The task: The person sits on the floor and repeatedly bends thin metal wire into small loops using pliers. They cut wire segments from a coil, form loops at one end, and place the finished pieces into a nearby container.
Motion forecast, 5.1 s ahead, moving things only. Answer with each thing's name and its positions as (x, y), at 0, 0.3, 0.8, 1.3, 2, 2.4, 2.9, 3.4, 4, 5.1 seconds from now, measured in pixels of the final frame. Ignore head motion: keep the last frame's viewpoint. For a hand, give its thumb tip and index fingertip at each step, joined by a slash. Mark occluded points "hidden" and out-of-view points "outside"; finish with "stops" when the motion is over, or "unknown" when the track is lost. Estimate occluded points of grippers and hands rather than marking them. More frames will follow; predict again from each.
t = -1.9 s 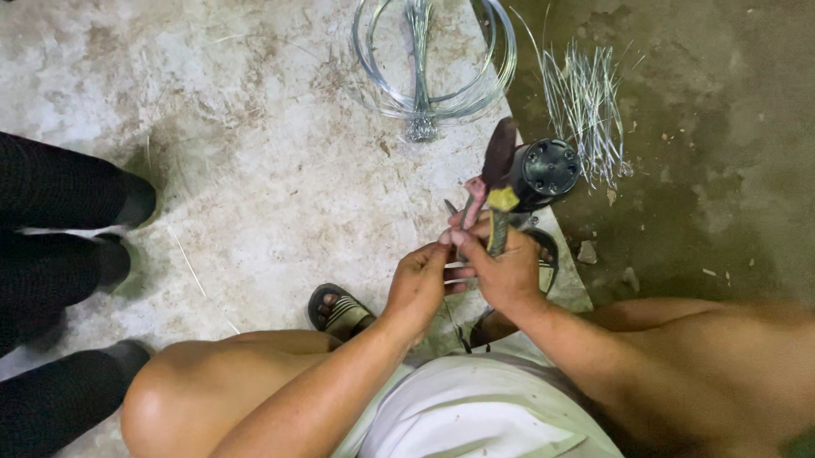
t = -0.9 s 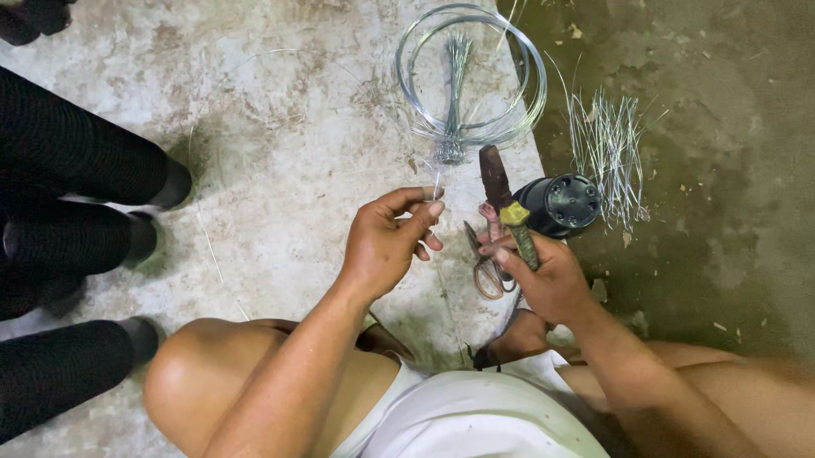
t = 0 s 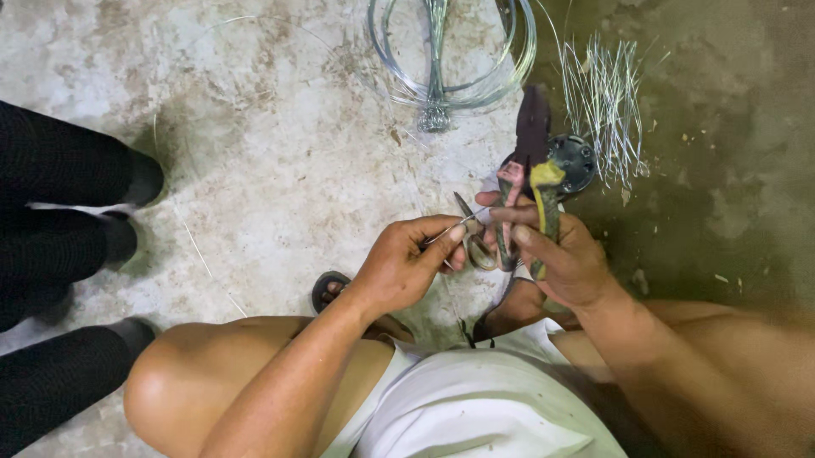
pliers with yellow and pink handles: (530, 172) (526, 181) (514, 217) (493, 239) (491, 239) (491, 241) (501, 249) (503, 250) (493, 249) (489, 241)
long thin silver wire: (466, 220) (476, 227) (445, 197) (440, 190) (441, 192) (441, 194) (445, 210) (451, 214) (447, 208) (445, 193)
left hand: (461, 234)/(475, 234) (469, 244)/(467, 224) (439, 212)/(439, 199) (430, 207)/(433, 191) (431, 209)/(433, 191) (432, 209)/(434, 194) (437, 217)/(443, 229) (434, 217)/(446, 233) (436, 215)/(448, 232) (434, 221)/(433, 194)
right hand: (518, 235)/(495, 216) (503, 235)/(491, 216) (507, 261)/(497, 245) (502, 278)/(500, 263) (501, 280)/(500, 259) (500, 280)/(500, 263) (510, 279)/(509, 264) (508, 276)/(503, 261) (502, 287)/(485, 266) (496, 282)/(492, 266)

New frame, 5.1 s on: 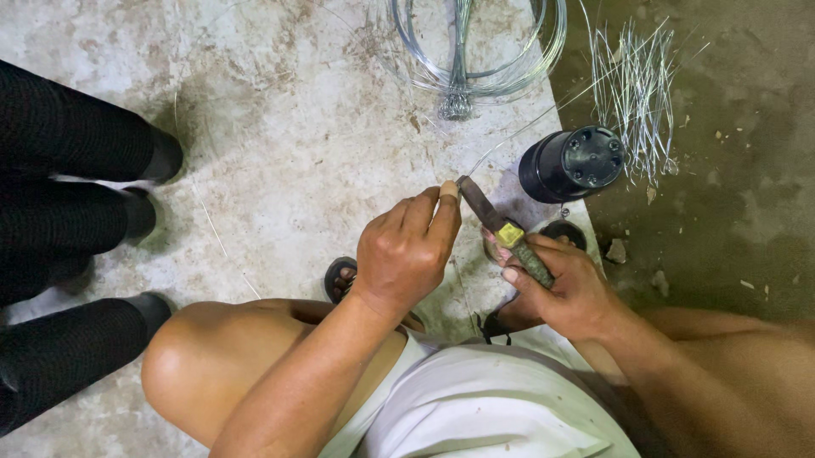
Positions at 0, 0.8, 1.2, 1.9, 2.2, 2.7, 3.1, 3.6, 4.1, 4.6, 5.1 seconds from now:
pliers with yellow and pink handles: (503, 233) (498, 236) (497, 236) (499, 237) (500, 239) (501, 237) (504, 235) (548, 170) (595, 153) (604, 148) (604, 148)
long thin silver wire: (460, 182) (458, 183) (455, 186) (456, 188) (456, 189) (459, 188) (459, 189) (471, 192) (485, 203) (491, 211) (500, 220)
left hand: (447, 211)/(447, 183) (448, 205)/(446, 195) (449, 202)/(445, 201) (449, 198)/(452, 208) (445, 198)/(454, 206) (448, 195)/(455, 209) (445, 197)/(457, 206) (456, 204)/(472, 201) (471, 216)/(478, 209) (479, 223)/(486, 220) (488, 237)/(490, 241)
right hand: (509, 275)/(505, 259) (506, 281)/(492, 269) (504, 280)/(488, 258) (506, 277)/(495, 267) (504, 276)/(494, 259) (503, 270)/(493, 249) (504, 269)/(493, 251) (542, 208)/(562, 207) (579, 179)/(617, 162) (525, 205)/(512, 185) (500, 220)/(493, 234)

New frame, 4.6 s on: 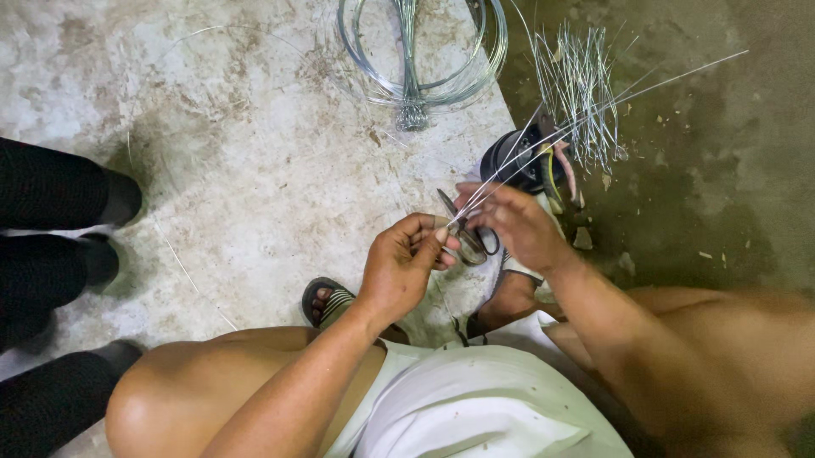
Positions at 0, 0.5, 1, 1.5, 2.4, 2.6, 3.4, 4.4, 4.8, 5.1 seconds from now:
long thin silver wire: (455, 223) (465, 230) (474, 233) (514, 225) hidden hidden hidden hidden hidden hidden
long thin silver wire: hidden hidden hidden hidden hidden hidden hidden (315, 190) (559, 183) (491, 304)
left hand: (444, 236)/(452, 232) (455, 249)/(458, 252) (461, 247)/(463, 241) (489, 278)/(475, 240) (448, 304)/(444, 273) (436, 295)/(431, 262) (420, 282)/(425, 254) (317, 199)/(332, 183) (346, 207)/(353, 189) (357, 204)/(367, 185)
right hand: (489, 213)/(474, 194) (466, 229)/(461, 243) (491, 213)/(478, 225) (532, 184)/(517, 189) (478, 139)/(474, 137) (453, 125)/(448, 123) (431, 86)/(428, 86) (521, 224)/(524, 206) (558, 189)/(558, 159) (498, 247)/(487, 229)

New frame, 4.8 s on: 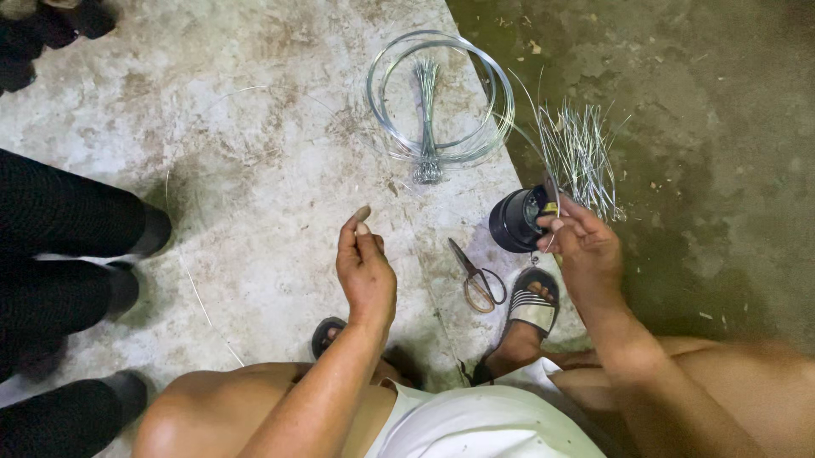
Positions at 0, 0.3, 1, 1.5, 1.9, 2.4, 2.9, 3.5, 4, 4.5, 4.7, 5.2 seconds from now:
long thin silver wire: (556, 216) (495, 325) (440, 366) (472, 244) (473, 248) (426, 267) (425, 261) (445, 296) (478, 283) (506, 285) (496, 281) (474, 262)
left hand: (366, 229)/(373, 214) (377, 226)/(387, 211) (432, 237)/(443, 227) (460, 257)/(464, 253) (461, 266)/(465, 262) (425, 234)/(440, 231) (422, 234)/(437, 231) (445, 256)/(458, 262) (358, 256)/(372, 260) (340, 272)/(353, 275) (348, 254)/(362, 255) (456, 277)/(449, 261)
right hand: (555, 224)/(555, 198) (501, 274)/(491, 258) (445, 333)/(433, 336) (489, 250)/(494, 225) (483, 249)/(487, 229) (435, 311)/(431, 302) (434, 311)/(430, 306) (446, 314)/(447, 315) (509, 295)/(515, 287) (523, 303)/(528, 298) (512, 294)/(514, 295) (485, 268)/(487, 270)

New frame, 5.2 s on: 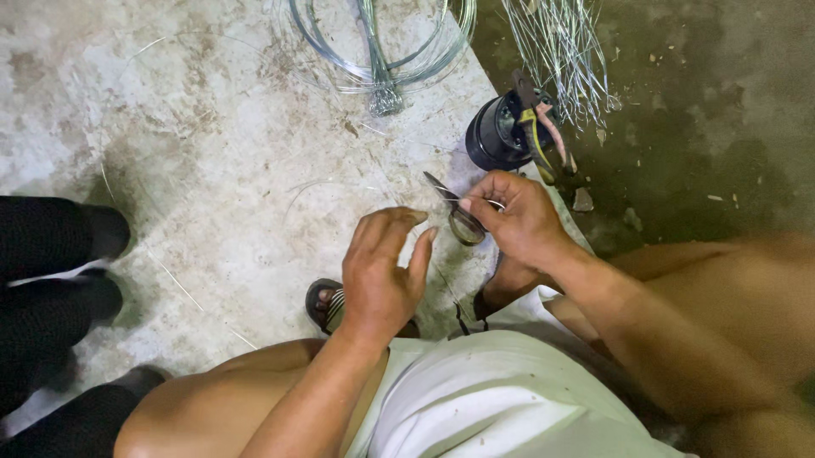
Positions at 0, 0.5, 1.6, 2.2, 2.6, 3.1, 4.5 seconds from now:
long thin silver wire: (452, 198) (446, 228) (448, 228) (451, 242) (456, 243) stops
left hand: (424, 229)/(412, 212) (439, 229)/(438, 228) (441, 231)/(440, 233) (445, 236)/(442, 258) (446, 245)/(439, 251) (448, 244)/(444, 261) (450, 240)/(452, 257)
right hand: (466, 203)/(469, 205) (451, 232)/(453, 231) (458, 230)/(455, 232) (462, 253)/(463, 244) (472, 242)/(466, 251) (465, 250)/(462, 245) (467, 249)/(468, 241)

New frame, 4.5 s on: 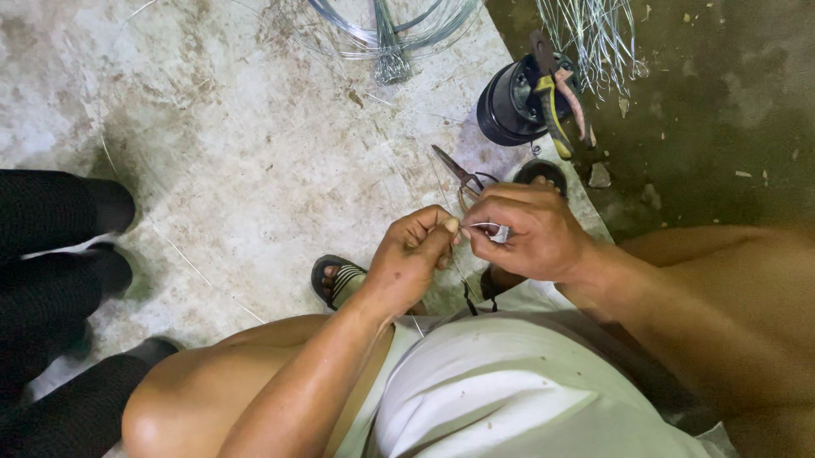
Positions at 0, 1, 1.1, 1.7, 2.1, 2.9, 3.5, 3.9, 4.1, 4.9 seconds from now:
long thin silver wire: (463, 226) (506, 210) (560, 194) (715, 28) (467, 188) (423, 156) (376, 144) (385, 139) (400, 143) (452, 181)
short thin wire piece: (379, 99) (379, 99) (379, 99) (379, 99) (379, 99) (382, 122) (384, 138) (365, 202) (373, 187) (426, 195)
left hand: (455, 223)/(458, 241) (465, 236)/(471, 226) (464, 242)/(469, 229) (394, 225)/(410, 193) (448, 214)/(445, 174) (410, 180)/(414, 161) (371, 163)/(372, 143) (376, 160)/(380, 142) (389, 166)/(397, 151) (441, 199)/(442, 186)
right hand: (472, 233)/(473, 225) (573, 176)/(588, 188) (658, 160)/(672, 151) (730, 136)/(731, 138) (503, 181)/(506, 194) (451, 141)/(455, 119) (422, 132)/(430, 121) (405, 206)/(407, 195) (405, 209)/(407, 198) (461, 183)/(454, 186)

